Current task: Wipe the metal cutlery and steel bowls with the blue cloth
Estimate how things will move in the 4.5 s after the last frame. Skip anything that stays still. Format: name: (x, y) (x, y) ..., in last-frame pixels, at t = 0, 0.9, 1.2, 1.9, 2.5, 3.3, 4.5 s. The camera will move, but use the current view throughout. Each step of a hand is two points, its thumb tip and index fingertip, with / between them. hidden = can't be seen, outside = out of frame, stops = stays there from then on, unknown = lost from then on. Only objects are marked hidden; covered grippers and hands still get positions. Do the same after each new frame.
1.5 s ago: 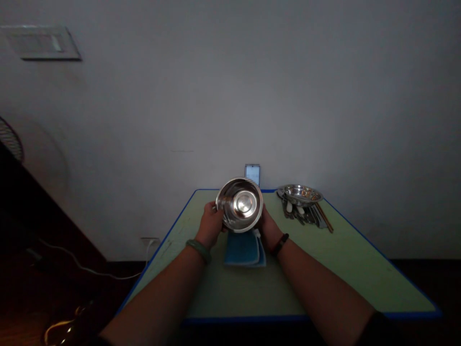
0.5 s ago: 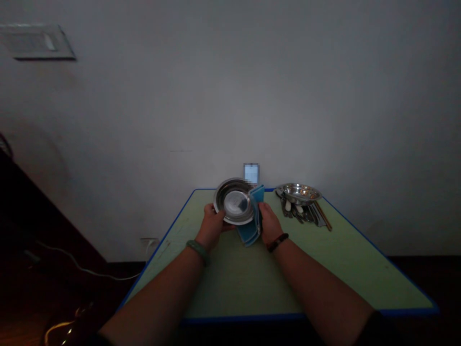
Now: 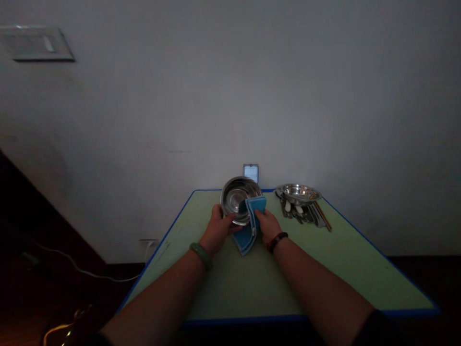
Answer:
round steel bowl: (241, 200) (241, 211) (241, 205) (243, 209) (241, 211) (239, 206) (240, 205)
left hand: (237, 213)/(227, 209) (231, 214)/(226, 201) (236, 214)/(224, 202) (235, 212)/(229, 201) (237, 224)/(235, 204) (241, 223)/(229, 200) (239, 219)/(216, 198)

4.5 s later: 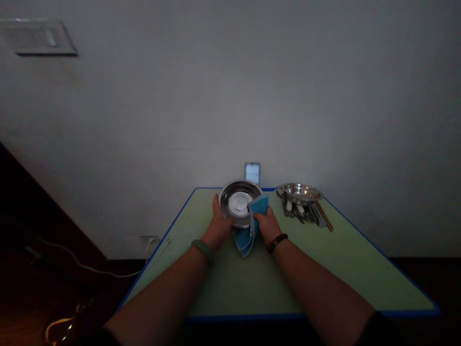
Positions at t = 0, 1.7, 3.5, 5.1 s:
round steel bowl: (241, 203) (242, 204) (244, 207) (247, 210)
blue cloth: hidden (255, 234) (240, 243) hidden
left hand: (240, 217)/(217, 195) (228, 210)/(233, 212) (229, 209)/(239, 206) unknown

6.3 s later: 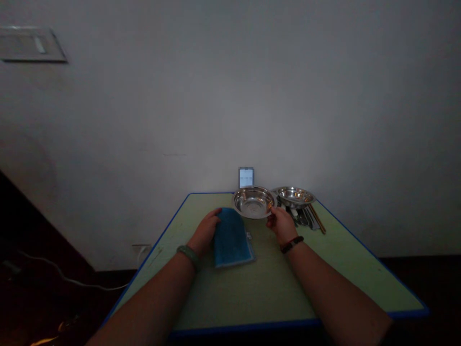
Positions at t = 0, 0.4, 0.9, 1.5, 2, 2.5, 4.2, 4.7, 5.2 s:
round steel bowl: (254, 202) (258, 198) (262, 194) (273, 189) (277, 188) (280, 188) (290, 184) (294, 185) (296, 187)
blue cloth: (232, 238) (231, 238) (232, 238) (232, 240) (231, 240) (231, 241) (228, 245) (228, 245) (228, 248)
left hand: (221, 220)/(223, 208) (220, 220)/(223, 208) (219, 220)/(222, 209) (220, 221)/(222, 210) (219, 222)/(221, 211) (219, 222)/(221, 211) (232, 192)/(240, 184) (228, 197)/(231, 186) (213, 215)/(210, 206)
right hand: (269, 207)/(272, 213) (273, 205)/(274, 210) (278, 202)/(279, 207) (287, 199)/(288, 203) (290, 197)/(290, 202) (292, 195)/(293, 202) (299, 194)/(299, 199) (302, 196)/(303, 199) unknown

